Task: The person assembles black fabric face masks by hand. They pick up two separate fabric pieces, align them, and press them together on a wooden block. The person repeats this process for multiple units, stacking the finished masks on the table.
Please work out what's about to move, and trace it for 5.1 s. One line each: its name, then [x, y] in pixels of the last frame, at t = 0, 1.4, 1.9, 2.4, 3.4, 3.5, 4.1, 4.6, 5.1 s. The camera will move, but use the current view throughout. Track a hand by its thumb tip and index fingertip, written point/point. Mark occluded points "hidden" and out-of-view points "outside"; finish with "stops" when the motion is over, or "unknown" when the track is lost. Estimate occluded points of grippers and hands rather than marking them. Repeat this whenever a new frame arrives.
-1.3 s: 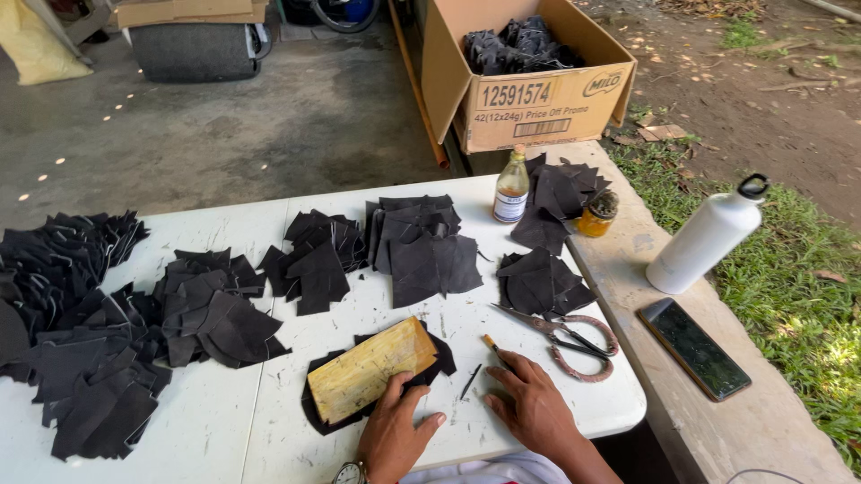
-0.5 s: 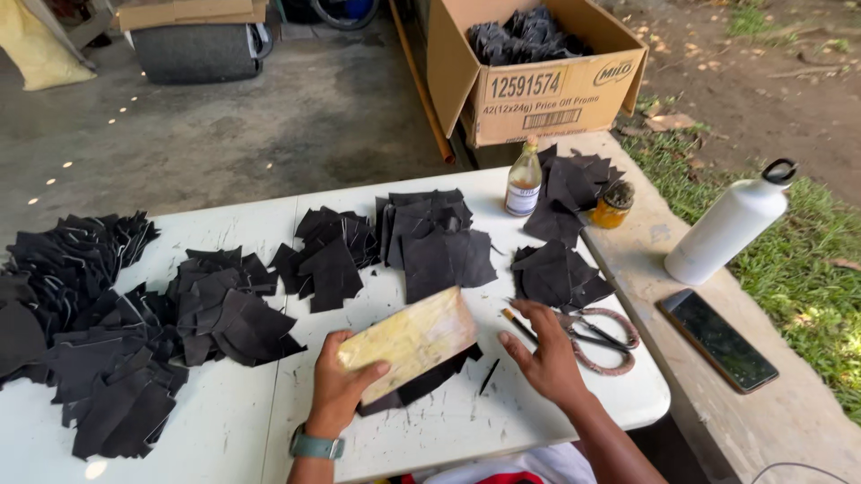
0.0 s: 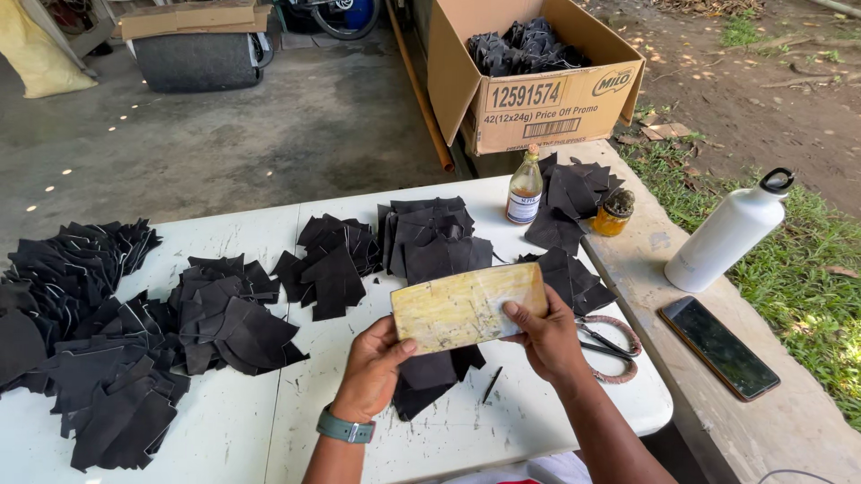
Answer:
yellowish wooden block: [468, 308] hidden [498, 303] [479, 319] [430, 371] [426, 365] [398, 372] [393, 378] [406, 375]
wide seamed black fabric panel: [437, 372] [517, 324] [520, 311] [510, 329] [455, 369] [452, 367] [432, 373] stops
small curved black fabric piece: hidden [456, 304] [429, 313] [431, 328] [379, 386] [376, 383] [362, 375] [356, 376] [377, 371]
left hand: [412, 343]/[414, 314] [464, 325]/[446, 298] [425, 311]/[421, 307] [414, 318]/[419, 324] [357, 372]/[371, 377] [358, 371]/[372, 378] [371, 385]/[341, 359] [355, 361]/[343, 352] [381, 364]/[368, 350]
right hand: [511, 306]/[513, 282] [557, 304]/[532, 295] [554, 328]/[555, 280] [546, 340]/[535, 293] [491, 359]/[490, 351] [488, 362]/[489, 342] [547, 292]/[569, 270] [545, 304]/[570, 267] [568, 294]/[592, 269]

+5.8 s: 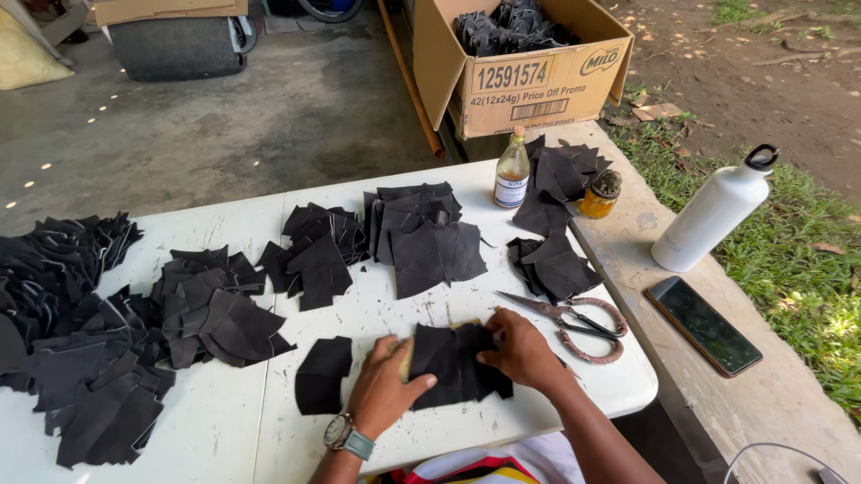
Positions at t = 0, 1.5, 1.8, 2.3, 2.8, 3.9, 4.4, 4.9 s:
yellowish wooden block: [437, 358] [427, 351] [427, 351] [427, 351] [427, 351] [427, 351] [427, 351] [439, 329]
wide seamed black fabric panel: [459, 363] [495, 352] [481, 350] [478, 351] [492, 331] [463, 349] [454, 360] [465, 344]
left hand: [430, 378]/[405, 339] [452, 333]/[438, 286] [460, 324]/[445, 274] [450, 270]/[431, 209] [419, 270]/[391, 200] [455, 317]/[458, 314] [439, 338]/[438, 325] [448, 330]/[441, 316]
right hand: [482, 360]/[492, 329] [514, 322]/[515, 309] [504, 321]/[502, 306] [499, 319]/[498, 308] [521, 303]/[519, 292] [477, 311]/[474, 309] [516, 309]/[508, 303] [493, 338]/[497, 311]

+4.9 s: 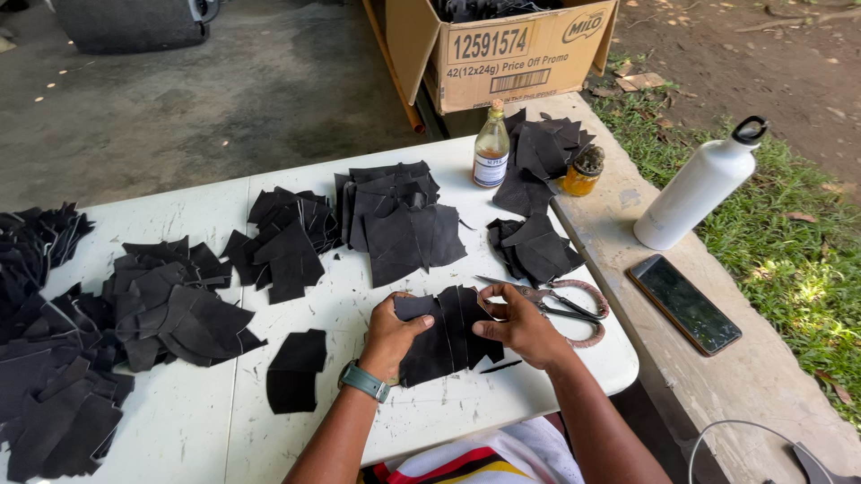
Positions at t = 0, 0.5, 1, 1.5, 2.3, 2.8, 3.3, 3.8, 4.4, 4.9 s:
yellowish wooden block: [415, 325] [428, 302] [428, 301] [409, 355] stops
wide seamed black fabric panel: [447, 333] [472, 297] [472, 298] [454, 342] stops
left hand: [431, 318]/[423, 304] [379, 292]/[397, 284] [385, 287]/[400, 278] [396, 349]/[366, 315] [443, 363]/[430, 323] [443, 364]/[432, 323] [444, 364]/[434, 324] [441, 361]/[435, 329] [445, 366]/[435, 331] [447, 365]/[437, 330]
right hand: [476, 326]/[480, 298] [502, 292]/[499, 268] [502, 292]/[496, 266] [487, 315]/[501, 263] [465, 382]/[465, 336] [461, 378]/[461, 333] [455, 372]/[459, 325] [450, 356]/[455, 313] [467, 366]/[457, 325] [479, 394]/[462, 351]

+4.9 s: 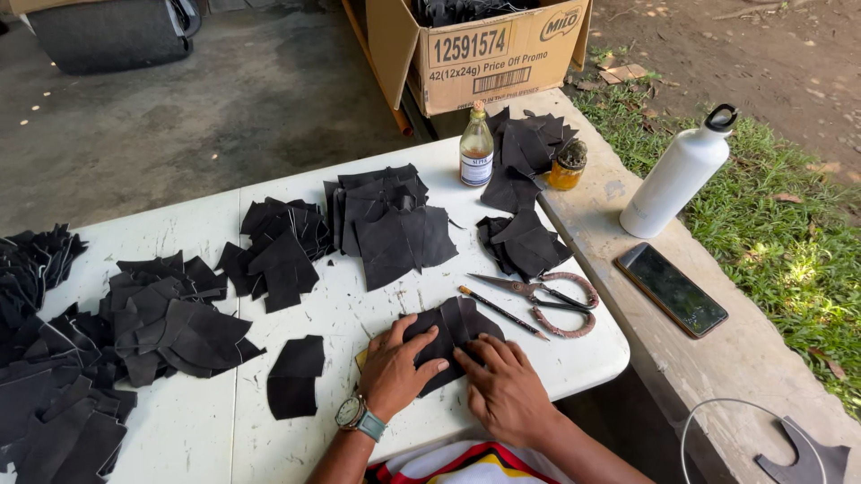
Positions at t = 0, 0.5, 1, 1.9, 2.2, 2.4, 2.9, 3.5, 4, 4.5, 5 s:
yellowish wooden block: [410, 354] [410, 354] [410, 354] [410, 354] [410, 354] [410, 354] [420, 337] [429, 342] [431, 345] [453, 359] [442, 363]
wide seamed black fabric panel: [448, 339] [448, 339] [444, 337] [455, 339] [457, 355] [459, 345] [455, 357] [430, 363] [404, 243] stops
left hand: [445, 364]/[434, 330] [445, 361]/[432, 329] [445, 362]/[433, 329] [440, 358]/[419, 322] [433, 340]/[419, 303] [431, 338]/[429, 310] [426, 353]/[430, 332] [402, 350]/[403, 331] [419, 319]/[394, 283] [453, 372]/[432, 324] [485, 281]/[459, 252]
right hand: [477, 391]/[459, 349] [480, 389]/[460, 351] [460, 362]/[446, 327] [486, 358]/[490, 323] [476, 341]/[494, 289] [486, 317]/[489, 311] [486, 318]/[467, 313] [468, 327]/[447, 316] [499, 293]/[497, 270] [534, 257]/[552, 234] [531, 266]/[528, 254]

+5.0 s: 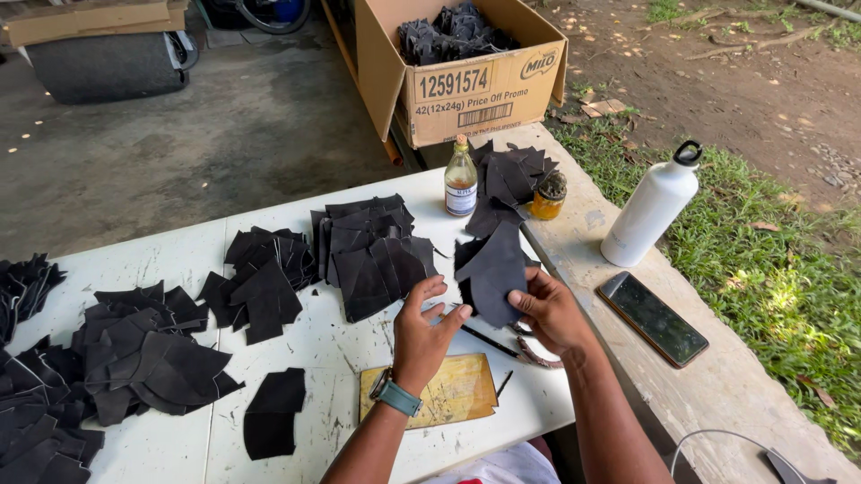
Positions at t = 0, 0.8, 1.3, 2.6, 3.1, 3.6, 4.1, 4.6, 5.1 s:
yellowish wooden block: [429, 393] [429, 393] [429, 393] [437, 379] [427, 390] [422, 374] [422, 374] [421, 353] [423, 365]
pointed black fabric piece: [495, 276] [454, 380] [381, 368] [355, 374] [355, 374] [389, 369] [383, 370] [377, 363] [393, 366]
jagged black fabric piece: hidden hidden [483, 384] [442, 384] [452, 367] [458, 361] [458, 361] [465, 348] [457, 358]
left hand: [465, 310]/[441, 281] [436, 378]/[436, 351] [365, 351]/[359, 349] [421, 379]/[412, 350] [427, 367]/[414, 339] [401, 350]/[380, 324] [379, 370]/[368, 357] [363, 358]/[357, 335] [380, 358]/[374, 337]
right hand: [512, 294]/[509, 283] [460, 394]/[442, 323] [498, 366]/[514, 355] [479, 366]/[479, 349] [477, 329]/[460, 336] [462, 362]/[465, 333] [463, 361]/[460, 332] [469, 347]/[469, 316] [461, 358]/[461, 325]

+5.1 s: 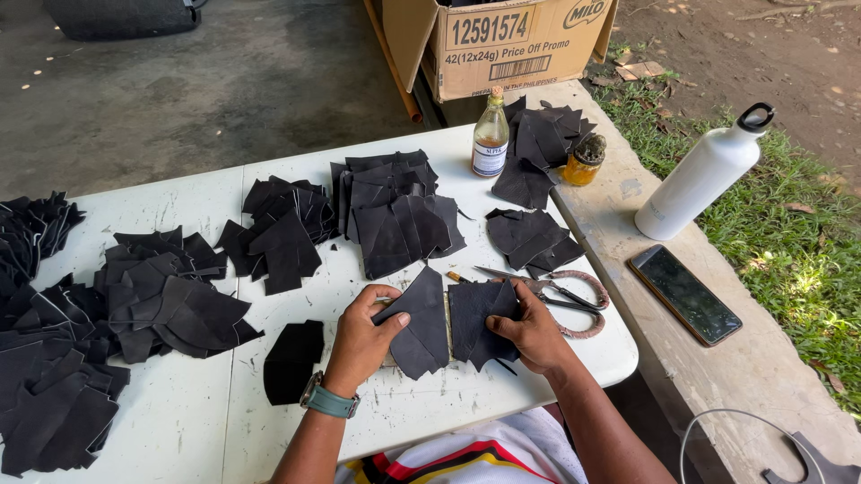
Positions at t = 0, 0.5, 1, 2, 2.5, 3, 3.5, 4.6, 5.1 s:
yellowish wooden block: [448, 325] [436, 329] [437, 327] [433, 335] [433, 332] [433, 332] [433, 333] [441, 315] [440, 322]
pointed black fabric piece: [417, 324] [390, 326] [397, 329] [410, 332] [415, 327] [417, 325] [416, 325] [427, 305] [425, 312]
left hand: [406, 316]/[400, 294] [383, 320]/[367, 285] [393, 331]/[384, 300] [407, 291]/[407, 298] [414, 286]/[413, 293] [414, 284]/[413, 291] [415, 286]/[415, 293] [386, 303]/[373, 281] [407, 272]/[405, 269]
right hand: [488, 321]/[489, 288] [483, 324]/[491, 268] [486, 325]/[492, 278] [480, 329]/[485, 276] [483, 326]/[488, 273] [483, 327]/[488, 272] [483, 327]/[486, 274] [494, 314]/[500, 262] [492, 320]/[496, 269]

